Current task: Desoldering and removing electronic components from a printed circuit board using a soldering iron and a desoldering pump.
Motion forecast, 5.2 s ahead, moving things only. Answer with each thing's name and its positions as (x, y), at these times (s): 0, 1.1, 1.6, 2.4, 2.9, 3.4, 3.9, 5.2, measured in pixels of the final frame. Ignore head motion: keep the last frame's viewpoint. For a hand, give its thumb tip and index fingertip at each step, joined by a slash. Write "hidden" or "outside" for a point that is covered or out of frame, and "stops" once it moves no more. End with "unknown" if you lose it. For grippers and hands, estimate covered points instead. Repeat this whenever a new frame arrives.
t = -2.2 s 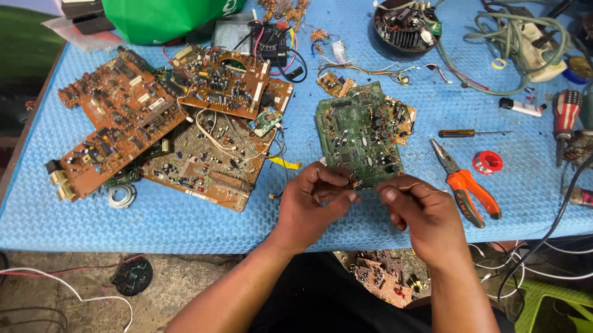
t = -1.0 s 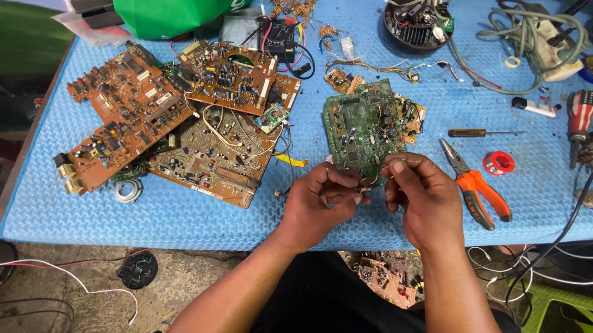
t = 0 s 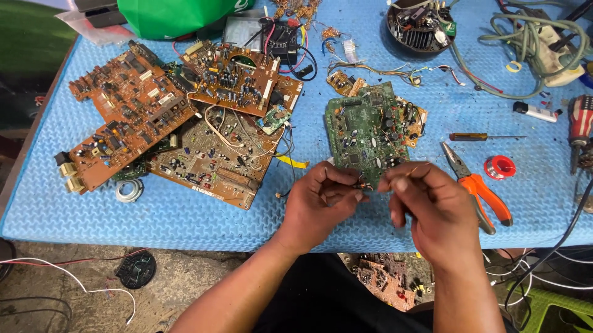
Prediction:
thin copper wire: (372, 188) (369, 186) (376, 186) (380, 189) (385, 186) (376, 189) stops
left hand: (357, 196)/(352, 184) (359, 202)/(356, 189) (361, 204)/(358, 192) (364, 200)/(358, 191) (366, 205)/(359, 196) (368, 202)/(369, 178) (362, 197)/(364, 176) (366, 196)/(370, 179)
right hand: (399, 181)/(390, 176) (384, 176)/(378, 171) (397, 169)/(391, 163) (414, 185)/(407, 179) (429, 166)/(424, 161) (409, 198)/(402, 171) (396, 199)/(389, 200) (390, 203)/(383, 204)

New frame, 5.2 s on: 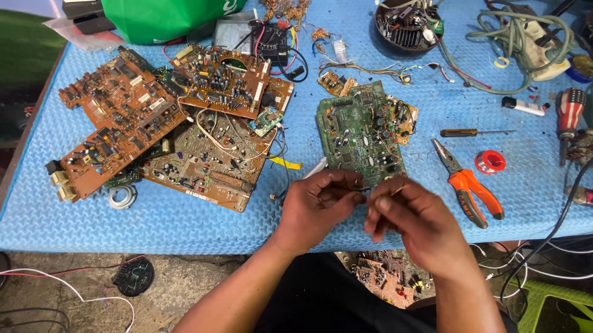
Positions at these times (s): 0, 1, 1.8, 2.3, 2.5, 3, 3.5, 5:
thin copper wire: (368, 191) (409, 162) (430, 142) (425, 148) (450, 130) (468, 170) (475, 157) (422, 183)
left hand: (357, 197)/(360, 179) (345, 185)/(354, 175) (358, 194)/(363, 184) (361, 195)/(365, 185) (363, 197)/(365, 195) (466, 166)/(501, 112) (410, 154)/(434, 151) (419, 179)/(442, 192)
right hand: (380, 202)/(374, 204) (423, 154)/(424, 132) (448, 133)/(456, 112) (430, 154)/(423, 146) (448, 138)/(455, 121) (467, 198)/(479, 161) (501, 169)/(503, 155) (417, 207)/(407, 190)

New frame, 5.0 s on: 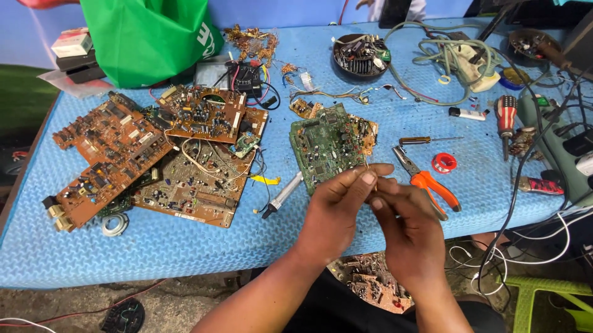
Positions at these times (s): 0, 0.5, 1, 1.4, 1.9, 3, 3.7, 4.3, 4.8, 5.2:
thin copper wire: (378, 182) (368, 178) (361, 197) (360, 204) (363, 208) (364, 216) (364, 205) (365, 217) (360, 199) (373, 212)
left hand: (371, 178)/(392, 186) (366, 187)/(383, 180) (347, 190)/(358, 178) (348, 208)/(358, 207) (343, 219)/(351, 214) (348, 219)/(358, 209) (349, 212)/(358, 204) (342, 223)/(345, 222) (344, 208)/(345, 205) (361, 225)/(363, 218)
right hand: (379, 205)/(370, 191) (373, 223)/(363, 209) (369, 199)/(379, 197) (366, 212)/(363, 195) (370, 213)/(365, 208) (370, 220)/(376, 237) (383, 223)/(372, 201) (375, 236)/(378, 236) (364, 227)/(367, 225) (384, 208)/(372, 200)

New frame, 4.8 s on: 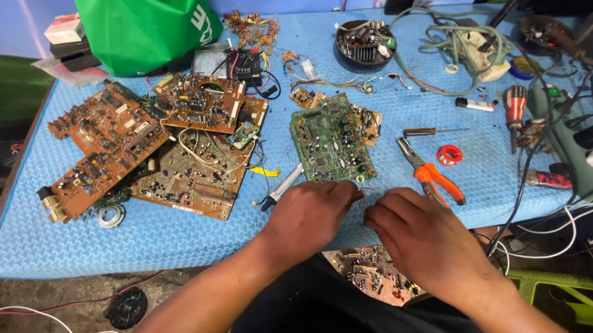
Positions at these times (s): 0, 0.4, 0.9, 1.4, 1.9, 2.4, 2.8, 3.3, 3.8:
thin copper wire: (364, 192) (377, 206) (379, 207) (369, 198) (373, 208) (360, 202) (362, 198) (363, 203) hidden
left hand: (347, 201)/(348, 199) (365, 219)/(367, 213) (365, 218)/(373, 210) (345, 212)/(349, 210) (356, 216)/(363, 212) (340, 212)/(340, 215) (351, 208)/(352, 209) (344, 204)/(358, 202) (309, 172)/(331, 162)
right hand: (368, 222)/(370, 219) (388, 202)/(376, 193) (387, 197)/(381, 188) (379, 219)/(385, 215) (377, 202)/(375, 213) (370, 221)/(366, 207) (367, 211)/(362, 203) (373, 202)/(365, 200) (371, 192)/(368, 190)

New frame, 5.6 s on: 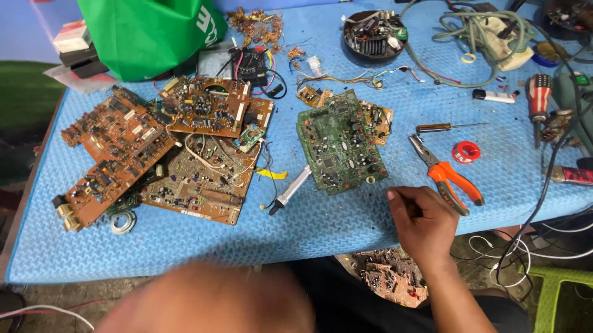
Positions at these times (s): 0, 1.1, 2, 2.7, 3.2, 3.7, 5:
green circuit board: (340, 142) (347, 109) (366, 165) (371, 166) (368, 160) (400, 118) (390, 174)
left hand: outside (316, 84)/(324, 78) (350, 113)/(352, 111) (351, 116)/(356, 119) (349, 116)/(352, 119) (368, 126)/(372, 97) (377, 226)/(378, 212)
right hand: (394, 192)/(394, 193) (436, 213)/(474, 175) (458, 155)/(453, 138) outside unknown

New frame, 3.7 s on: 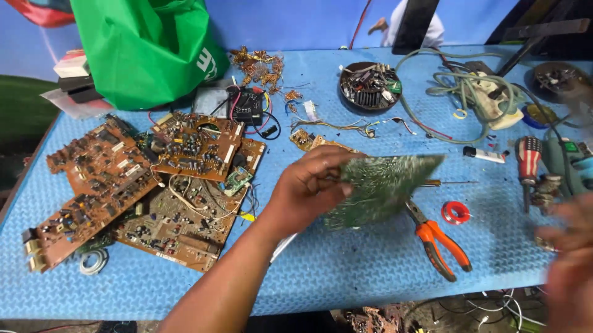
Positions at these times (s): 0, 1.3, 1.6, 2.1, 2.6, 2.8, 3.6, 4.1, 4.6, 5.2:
green circuit board: (382, 189) (368, 242) (334, 245) (330, 238) (314, 227) (316, 223) (351, 228) stops
blue-handled soldering iron: hidden (435, 275) (424, 266) (432, 296) outside outside outside outside outside outside
left hand: (351, 192)/(356, 164) (354, 299)/(356, 284) (347, 298)/(338, 278) (338, 304)/(325, 279) (315, 286)/(300, 275) (322, 281)/(301, 261) (319, 260)/(317, 250) (324, 270)/(321, 264) (324, 272)/(320, 268) (322, 272)/(313, 273)

